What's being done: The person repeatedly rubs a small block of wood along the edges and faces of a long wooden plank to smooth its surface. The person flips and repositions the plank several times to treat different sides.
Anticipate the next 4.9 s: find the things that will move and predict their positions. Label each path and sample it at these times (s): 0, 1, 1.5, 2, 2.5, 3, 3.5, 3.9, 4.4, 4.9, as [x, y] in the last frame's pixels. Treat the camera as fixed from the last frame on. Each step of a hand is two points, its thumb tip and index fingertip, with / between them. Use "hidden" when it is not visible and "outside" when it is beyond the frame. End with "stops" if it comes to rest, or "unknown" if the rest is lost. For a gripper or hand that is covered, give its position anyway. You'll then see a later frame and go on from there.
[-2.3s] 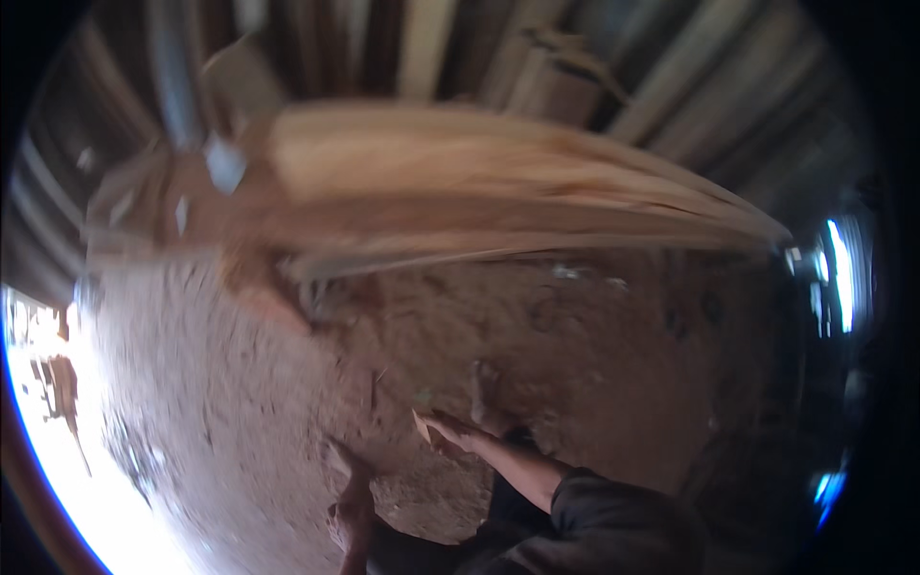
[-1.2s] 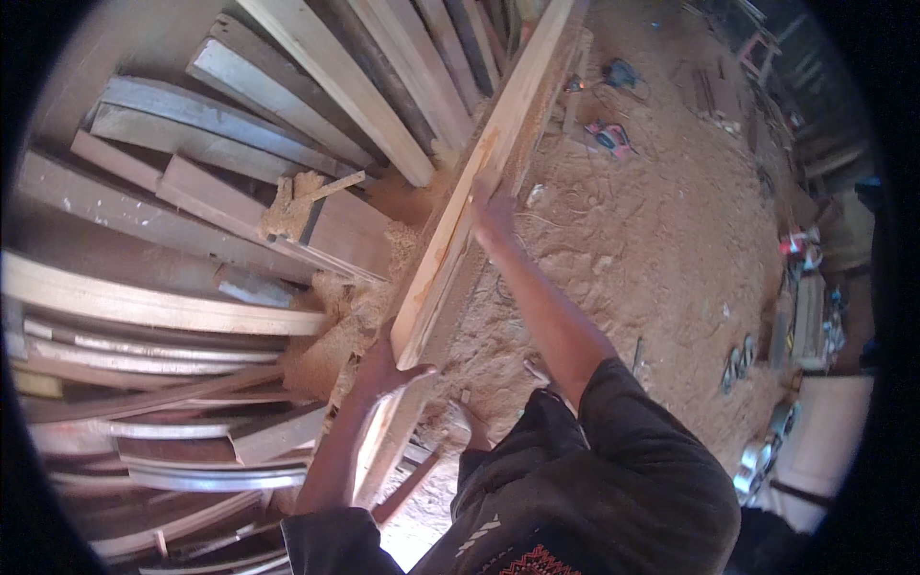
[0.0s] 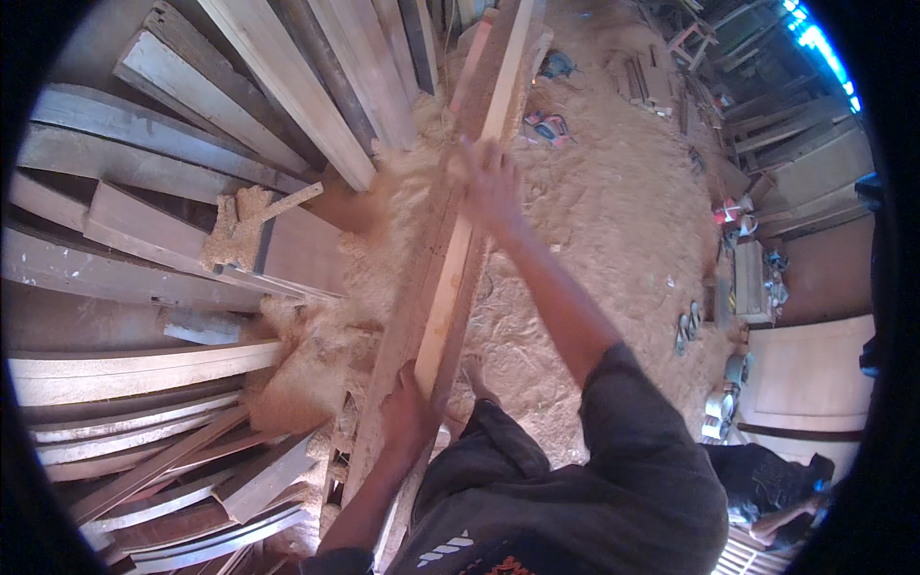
long pale wooden plank: [457, 252] [436, 258] [416, 278] [408, 259] [403, 231] [403, 207] [384, 240] [365, 305] [353, 339] [382, 281]
small wooden block: [463, 165] [441, 178] [451, 251] [446, 232] [432, 264] [444, 181] [408, 271] [370, 407] [378, 385] [367, 418]
left hand: [447, 397]/[407, 360] [428, 390]/[386, 354] [402, 337]/[400, 311] [398, 339]/[391, 313] [390, 333]/[381, 303] [379, 328]/[367, 301] [371, 314]/[365, 288] [356, 293]/[367, 295] [357, 289]/[372, 288] [350, 291]/[355, 289]
right hand: [462, 193]/[470, 155] [446, 190]/[453, 160] [449, 239]/[460, 237] [440, 230]/[449, 229] [439, 202]/[443, 210] [442, 159]/[443, 170] [406, 251]/[412, 250] [363, 385]/[375, 376] [362, 385]/[367, 376] [361, 396]/[369, 390]

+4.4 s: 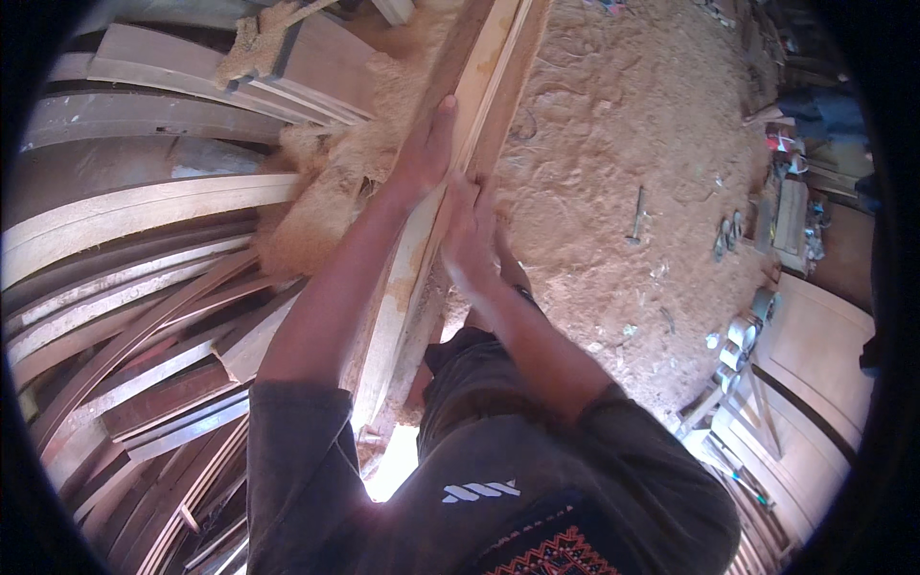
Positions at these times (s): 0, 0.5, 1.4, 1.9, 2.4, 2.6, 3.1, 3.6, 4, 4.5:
long pale wooden plank: [467, 122] [467, 84] [489, 17] [499, 34] [491, 80] [471, 119] [449, 184] [469, 137] [478, 123] [493, 88]
small wooden block: [463, 201] [435, 250] [494, 46] outside [494, 9] [474, 68] [413, 285] [421, 240] [493, 37] outside
left hand: [448, 98]/[453, 109] [436, 104]/[431, 113] [423, 141]/[420, 140] [433, 172]/[423, 165] [439, 148]/[423, 143] [381, 177]/[343, 173] [415, 344]/[366, 338] [411, 348]/[379, 347] [406, 355]/[378, 357] [402, 376]/[360, 376]
right hand: [448, 197]/[448, 193] [433, 223]/[438, 219] [502, 29]/[500, 33] outside [465, 17]/outside [447, 78]/[448, 57] [393, 291]/[381, 267] [410, 251]/[409, 227] [456, 32]/[479, 20] outside

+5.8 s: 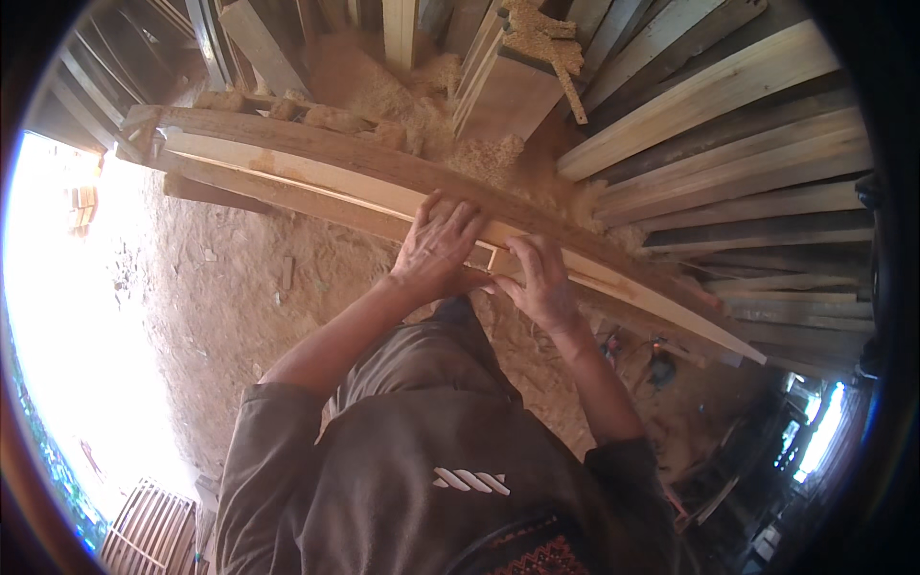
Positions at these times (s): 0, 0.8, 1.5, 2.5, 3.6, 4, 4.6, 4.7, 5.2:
long pale wooden plank: [489, 233] [499, 237] [497, 237] [489, 234] [496, 237] [483, 230] [469, 224] [464, 224] [461, 224]
small wooden block: [506, 264] [504, 265] [498, 264] [492, 265] [485, 268] [426, 317] [408, 325] [405, 326] [390, 327]
left hand: [491, 284]/[489, 209] [480, 278]/[479, 206] [481, 280]/[479, 211] [457, 248]/[444, 203] [484, 259]/[465, 249] [422, 307]/[412, 298] [405, 317]/[391, 310] [402, 317]/[388, 311] [386, 318]/[372, 313]
right hand: [497, 279]/[506, 239] [502, 281]/[533, 237] [492, 282]/[525, 229] [488, 281]/[522, 231] [497, 284]/[519, 222] [474, 243]/[485, 218] [457, 236]/[479, 218] [451, 235]/[473, 217] [458, 238]/[478, 219]

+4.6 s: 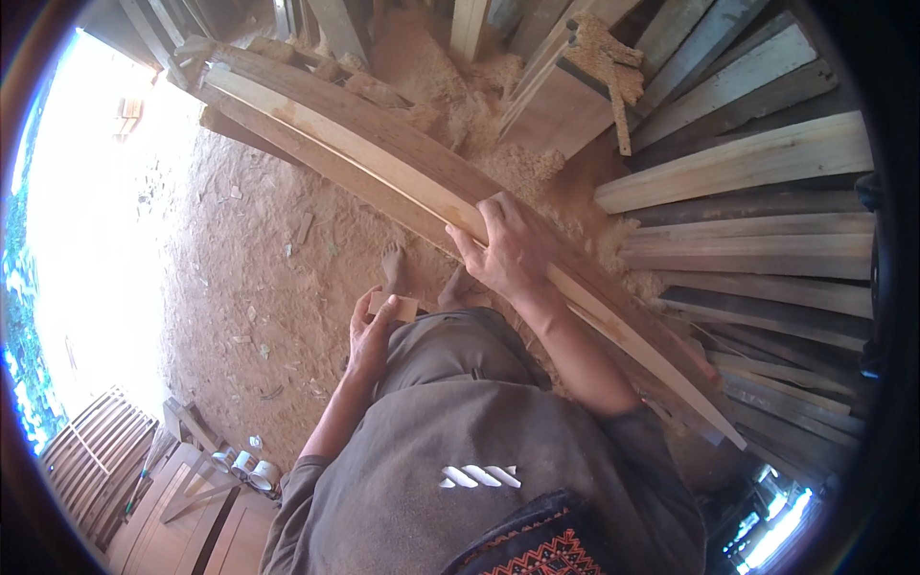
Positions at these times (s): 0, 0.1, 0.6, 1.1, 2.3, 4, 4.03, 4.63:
long pale wooden plank: [474, 223] [469, 222] [467, 221] [453, 214] [381, 164] [392, 173] [392, 174] [399, 181]
small wooden block: [394, 308] [391, 307] [376, 305] [370, 299] [296, 229] [303, 153] stops
left hand: [392, 298]/[383, 288] [389, 298]/[380, 288] [373, 294]/[365, 286] [364, 290]/[355, 281] [291, 215]/[294, 210] [298, 172]/[293, 99] [299, 173]/[300, 102] [297, 179]/[312, 111]
right hand: [459, 231]/[486, 219] [454, 229]/[480, 217] [460, 234]/[484, 220] [440, 224]/[465, 195] [308, 139]/[329, 121] [305, 171]/[330, 116] stops

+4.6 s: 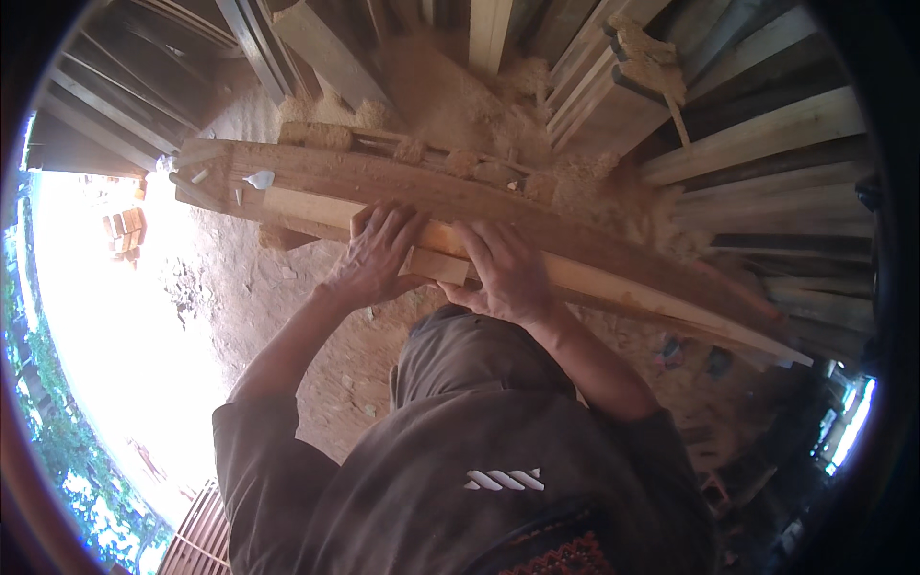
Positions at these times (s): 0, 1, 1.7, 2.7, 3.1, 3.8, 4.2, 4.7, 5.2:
long pale wooden plank: [558, 273] [551, 271] [550, 270] [575, 258] [570, 250] [540, 256] [546, 251] [547, 251] [589, 258]
small wooden block: [436, 266] [442, 268] [439, 265] [459, 281] [567, 307] [489, 280] [448, 265] [459, 266] [441, 251]
left hand: [429, 286]/[423, 211] [432, 281]/[428, 215] [432, 279]/[433, 216] [403, 258]/[420, 181] [360, 221]/[382, 178] [357, 224]/[384, 196] [366, 220]/[386, 192] [366, 217]/[383, 187] [364, 217]/[381, 185]
right hand: [448, 284]/[460, 224] [446, 290]/[464, 228] [443, 289]/[464, 231] [489, 276]/[473, 266] [609, 314]/[584, 300] [529, 299]/[513, 288] [495, 288]/[477, 275] [498, 287]/[476, 267] [483, 258]/[463, 249]

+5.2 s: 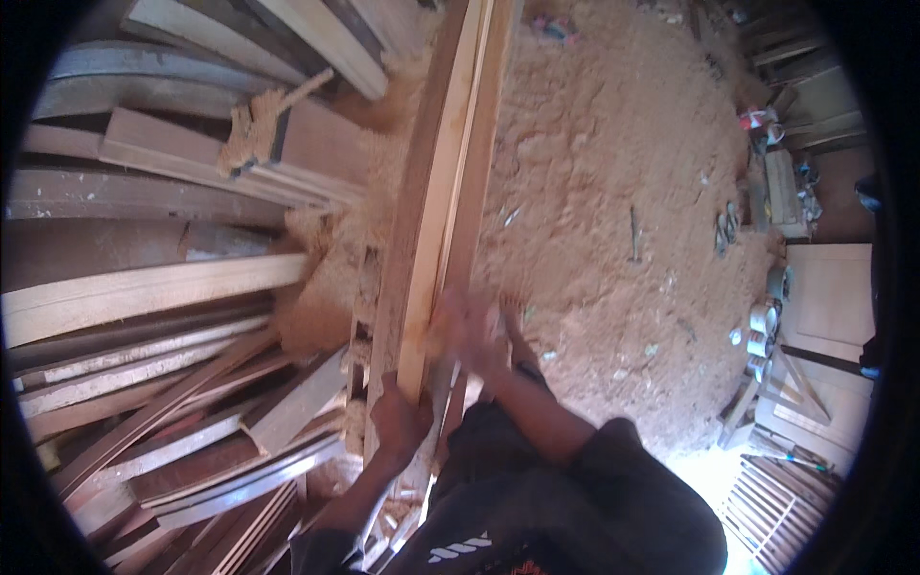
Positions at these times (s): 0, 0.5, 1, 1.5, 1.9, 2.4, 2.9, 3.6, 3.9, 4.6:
long pale wooden plank: [446, 165] [465, 131] [483, 117] [464, 118] [459, 51] [470, 60] [467, 74] [466, 142] [459, 191] [454, 215]
small wooden block: [443, 328] [431, 346] [482, 74] [478, 41] [593, 170] [635, 279] [599, 132] [479, 61] [482, 168] [454, 190]
left hand: [423, 390]/[394, 375] [437, 386]/[407, 366] [438, 406]/[410, 382] [430, 414]/[392, 397] [466, 121]/[421, 80] [464, 108]/[434, 85] [530, 170]/[475, 131] [523, 244]/[451, 251] [512, 292]/[446, 301] [507, 355]/[442, 375]
right hand: [445, 289]/[443, 304] [410, 325]/[417, 310] [454, 50]/[463, 49] [467, 25]/[469, 21] [585, 137]/[592, 153] [640, 245]/[640, 268] [602, 103]/[596, 117] [449, 53]/[457, 51] [441, 140]/[446, 133] [421, 190]/[426, 179]

